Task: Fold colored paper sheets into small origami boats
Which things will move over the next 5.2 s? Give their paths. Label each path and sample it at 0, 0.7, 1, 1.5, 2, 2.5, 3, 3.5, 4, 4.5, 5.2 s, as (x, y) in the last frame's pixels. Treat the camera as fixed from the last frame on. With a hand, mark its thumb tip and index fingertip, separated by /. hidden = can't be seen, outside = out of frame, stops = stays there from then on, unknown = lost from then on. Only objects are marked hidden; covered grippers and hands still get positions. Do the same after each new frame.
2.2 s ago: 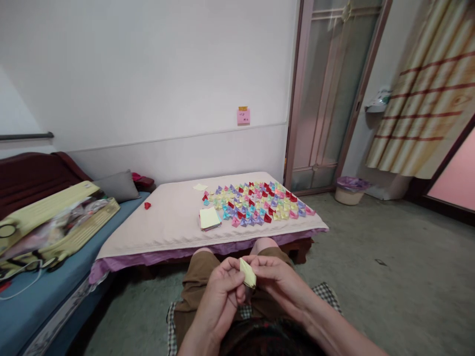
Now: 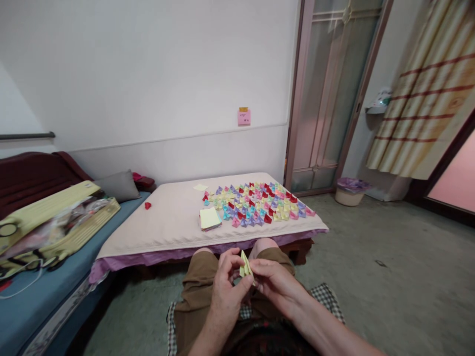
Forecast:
left hand: (249, 275)/(247, 269) (244, 275)/(244, 270) (242, 274)/(245, 268) (239, 274)/(243, 270) (239, 271)/(245, 270) (231, 264)/(235, 272) (234, 268)/(238, 277) (234, 268)/(237, 276) (233, 268)/(237, 276) (238, 270)/(242, 278) (239, 266)/(236, 258)
right hand: (249, 266)/(250, 269) (250, 261)/(253, 267) (250, 260)/(251, 264) (249, 261)/(249, 265) (249, 259)/(250, 262) (244, 273)/(242, 263) (243, 272)/(243, 263) (246, 272)/(247, 267) (246, 272)/(247, 267) (248, 270)/(249, 267) (254, 274)/(255, 270)

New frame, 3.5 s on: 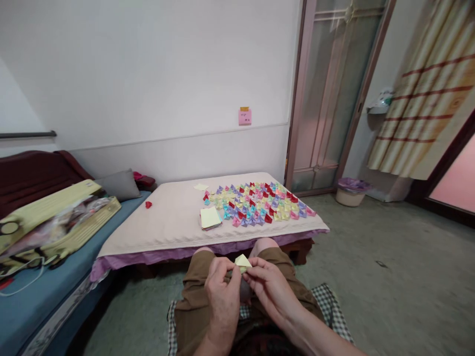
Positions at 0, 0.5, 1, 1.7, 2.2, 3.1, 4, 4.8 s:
small folded yellow origami piece: (243, 263) (242, 263) (244, 263) (248, 269) (247, 273) (248, 276) (248, 281) (246, 277)
left hand: (234, 267)/(238, 275) (233, 267)/(238, 275) (238, 269)/(243, 277) (240, 265)/(237, 257) (244, 276)/(239, 263) (244, 273)/(243, 265) (242, 271)/(245, 260) (239, 268)/(240, 257)
right hand: (246, 271)/(248, 266) (247, 271)/(248, 266) (248, 269)/(249, 266) (254, 273)/(255, 269) (252, 275)/(252, 271) (250, 274)/(251, 275) (250, 267)/(256, 278) (251, 271)/(248, 276)

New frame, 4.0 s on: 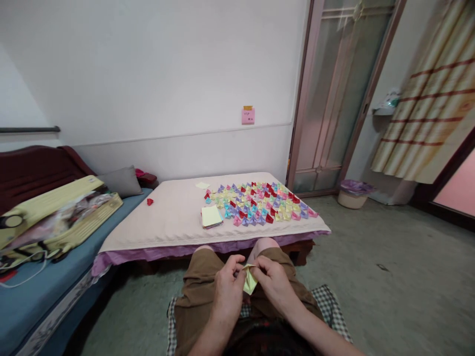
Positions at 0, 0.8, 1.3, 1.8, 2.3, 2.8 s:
small folded yellow origami piece: (249, 280) (247, 276) (249, 276) (249, 276) (249, 268) (234, 255)
left hand: (244, 270)/(246, 259) (241, 267)/(242, 256) (245, 275)/(245, 257) (244, 275)/(245, 260) (244, 270)/(246, 275) (229, 254)/(231, 262)
right hand: (252, 266)/(258, 277) (253, 271)/(249, 275) (250, 271)/(254, 278) (252, 277)/(254, 280) (252, 269)/(257, 274) (252, 253)/(252, 255)

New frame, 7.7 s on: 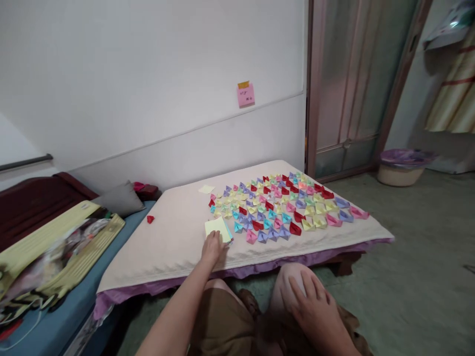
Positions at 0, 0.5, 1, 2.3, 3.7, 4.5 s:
pale yellow paper sheet: (217, 229) (216, 227) (206, 233) hidden hidden outside
left hand: (226, 241)/(223, 234) (224, 241)/(221, 236) (200, 236)/(199, 238) outside outside outside

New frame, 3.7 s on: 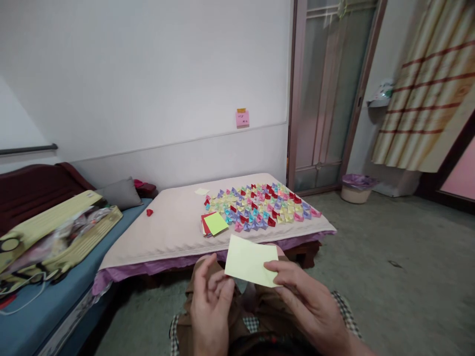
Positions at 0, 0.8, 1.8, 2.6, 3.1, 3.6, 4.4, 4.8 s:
pale yellow paper sheet: (252, 261) (253, 279) (251, 282) (247, 268) (258, 264) (238, 265) (248, 269) (249, 271)
left hand: (226, 277)/(219, 260) (243, 279)/(237, 267) (236, 272)/(233, 263) (250, 285)/(247, 276) (240, 284)/(242, 270) (230, 275)/(234, 276) (239, 274)/(240, 290) (241, 276)/(243, 292)
right hand: (280, 285)/(274, 287) (268, 275)/(269, 246) (267, 279)/(263, 282) (269, 272)/(262, 263) (267, 271)/(263, 273) (263, 273)/(255, 275) (264, 275)/(262, 248) (266, 294)/(256, 290)

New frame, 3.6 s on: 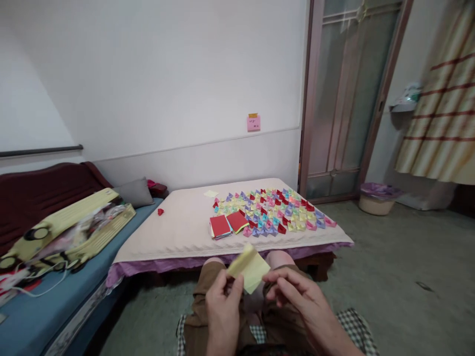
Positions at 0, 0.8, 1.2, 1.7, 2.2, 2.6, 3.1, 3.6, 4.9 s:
pale yellow paper sheet: (249, 268) (258, 273) (260, 275) (260, 270) (259, 272) (255, 269) (247, 261) (262, 285) (259, 272)
left hand: (240, 277)/(244, 279) (249, 277)/(250, 293) (251, 279)/(253, 296) (258, 287)/(262, 305) (266, 290)/(267, 299) (254, 280)/(254, 289) (241, 275)/(241, 272) (244, 290)/(249, 278) (252, 287)/(229, 264)
right hand: (275, 278)/(266, 280) (276, 280)/(273, 253) (277, 300)/(266, 295) (274, 278)/(283, 287) (274, 279)/(284, 288) (270, 282)/(275, 268) (274, 287)/(277, 254) (272, 300)/(265, 294) (266, 279)/(276, 294)

